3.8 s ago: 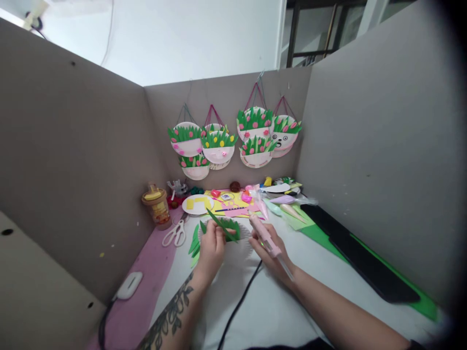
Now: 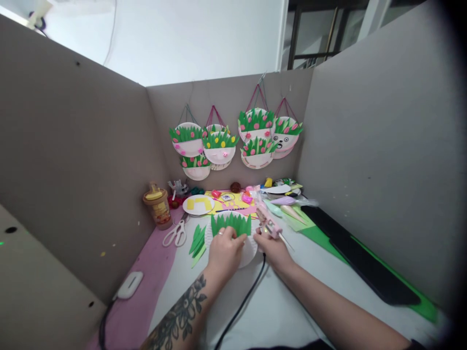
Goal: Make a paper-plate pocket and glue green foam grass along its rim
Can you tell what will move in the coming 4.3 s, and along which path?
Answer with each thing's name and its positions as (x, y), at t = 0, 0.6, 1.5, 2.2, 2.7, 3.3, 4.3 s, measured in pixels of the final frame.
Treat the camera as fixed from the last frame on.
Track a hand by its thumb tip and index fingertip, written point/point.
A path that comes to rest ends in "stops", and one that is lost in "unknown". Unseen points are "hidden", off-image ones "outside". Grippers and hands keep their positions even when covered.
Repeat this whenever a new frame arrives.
green foam grass strip: (231, 224) (232, 226) (232, 234) stops
left hand: (239, 242)/(246, 237) (243, 248)/(250, 240) (203, 215)/(198, 214) (190, 224)/(190, 221) (188, 229)/(189, 223) (199, 238)/(198, 235) (199, 241)/(199, 238)

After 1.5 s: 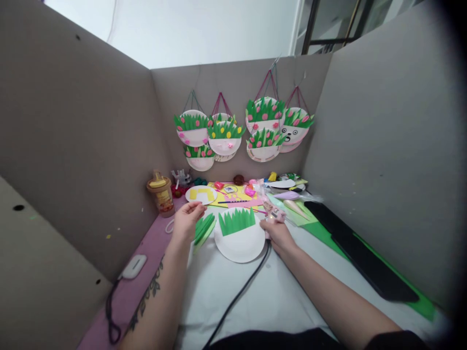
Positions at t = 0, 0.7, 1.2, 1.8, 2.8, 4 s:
pink hot glue gun: (274, 214) (273, 215) (272, 214) hidden (264, 219) (265, 219)
left hand: (206, 205)/(201, 204) (193, 213)/(192, 210) (190, 218)/(191, 212) (201, 227)/(199, 224) (201, 230)/(200, 227) (207, 223)/(202, 218)

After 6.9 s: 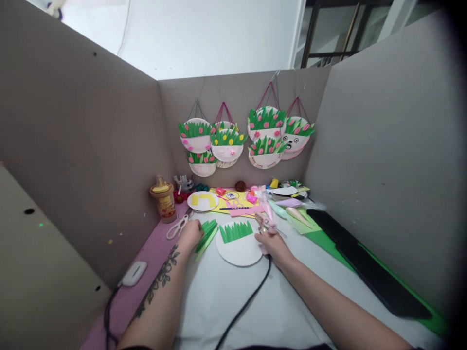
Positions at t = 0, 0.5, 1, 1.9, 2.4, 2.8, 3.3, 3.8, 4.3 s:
pink hot glue gun: hidden hidden (267, 226) (273, 227) (273, 227) (273, 227) (272, 228) (271, 228) (278, 219)
green foam grass blade: (207, 229) (207, 228) (208, 224) (239, 246) (239, 245) (240, 245) (246, 247) (248, 246) (207, 224)
left hand: (201, 233)/(201, 231) (200, 233)/(201, 232) (209, 225)/(204, 226) (237, 249)/(233, 248) (237, 248)/(233, 247) (237, 248)/(233, 248) (245, 249)/(245, 242) (244, 247)/(246, 249) (202, 226)/(203, 229)

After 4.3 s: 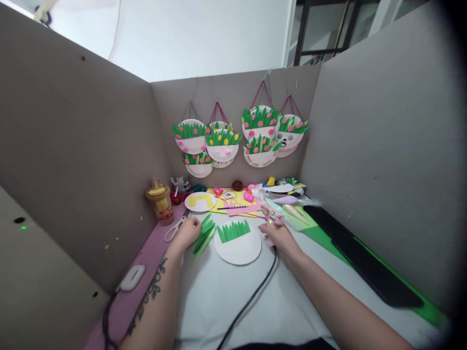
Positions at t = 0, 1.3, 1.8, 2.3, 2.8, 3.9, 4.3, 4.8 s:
white paper-plate pocket: (237, 242) (239, 227) (240, 229) (238, 231) (238, 232) (240, 230) stops
green foam grass strip: (233, 231) (237, 215) (236, 217) (235, 220) (234, 220) (236, 218) stops
green foam grass blade: (204, 225) (205, 214) (211, 218) (211, 225) (212, 225) (213, 222) stops
left hand: (200, 228)/(200, 230) (210, 214)/(207, 219) (214, 223)/(211, 226) (209, 216)/(205, 217) (215, 222)/(208, 226) (212, 218)/(209, 221) (202, 213)/(199, 216) (208, 216)/(204, 220)
right hand: (259, 227)/(262, 230) (263, 225)/(265, 221) (262, 223)/(264, 220) (261, 225)/(263, 221) (261, 225)/(263, 222) (263, 223)/(265, 220) stops

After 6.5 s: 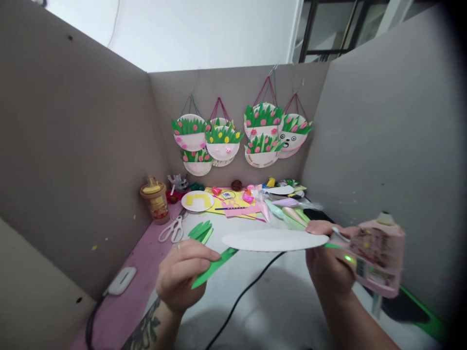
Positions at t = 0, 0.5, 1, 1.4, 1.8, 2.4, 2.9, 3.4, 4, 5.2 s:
pink hot glue gun: hidden hidden (319, 231) (293, 222) (285, 221) (285, 220) (283, 221) (281, 222) (277, 225) (276, 223)
white paper-plate pocket: hidden hidden (251, 228) (242, 230) (241, 235) (242, 234) (240, 236) (239, 238) stops
green foam grass strip: hidden hidden (250, 219) (241, 217) (238, 222) (239, 220) (237, 223) (236, 225) (234, 228) (234, 230)
green foam grass blade: (215, 266) (210, 256) (215, 224) (213, 219) (213, 230) stops
left hand: (209, 269)/(208, 268) (209, 249)/(207, 251) (214, 225)/(212, 229) (216, 225)/(212, 221) (212, 221)/(209, 221) (212, 226)/(210, 227) (211, 225)/(207, 229) (212, 225)/(209, 229) (213, 228)/(210, 227) (208, 228)/(209, 226)

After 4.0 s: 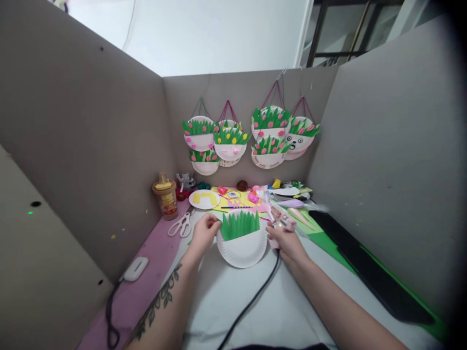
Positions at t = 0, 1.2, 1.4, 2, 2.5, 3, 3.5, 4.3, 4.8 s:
pink hot glue gun: (282, 223) (281, 221) (281, 221) (283, 222) (284, 222) (284, 222) (292, 219) (301, 221) (300, 223)
white paper-plate pocket: (242, 237) (244, 237) (244, 237) (244, 239) (245, 238) (245, 237) (249, 228) (249, 223) (249, 221)
green foam grass strip: (240, 225) (240, 226) (240, 226) (241, 227) (242, 226) (242, 225) (247, 214) hidden hidden
green foam grass blade: (220, 226) (219, 225) (219, 223) (219, 224) (219, 224) (218, 225) (225, 212) hidden hidden
left hand: (220, 223)/(217, 223) (215, 223)/(216, 221) (217, 224)/(216, 222) (218, 225)/(218, 219) (219, 226)/(217, 222) (221, 228)/(217, 223) (228, 231)/(226, 231) (216, 223)/(224, 217) (214, 225)/(224, 215)
right hand: (266, 228)/(270, 224) (264, 231)/(267, 228) (264, 231)/(268, 228) (264, 230)/(269, 227) (265, 229)/(270, 227) (266, 228)/(271, 226) (271, 223)/(275, 221) (277, 223)/(277, 216) (276, 224)/(278, 221)

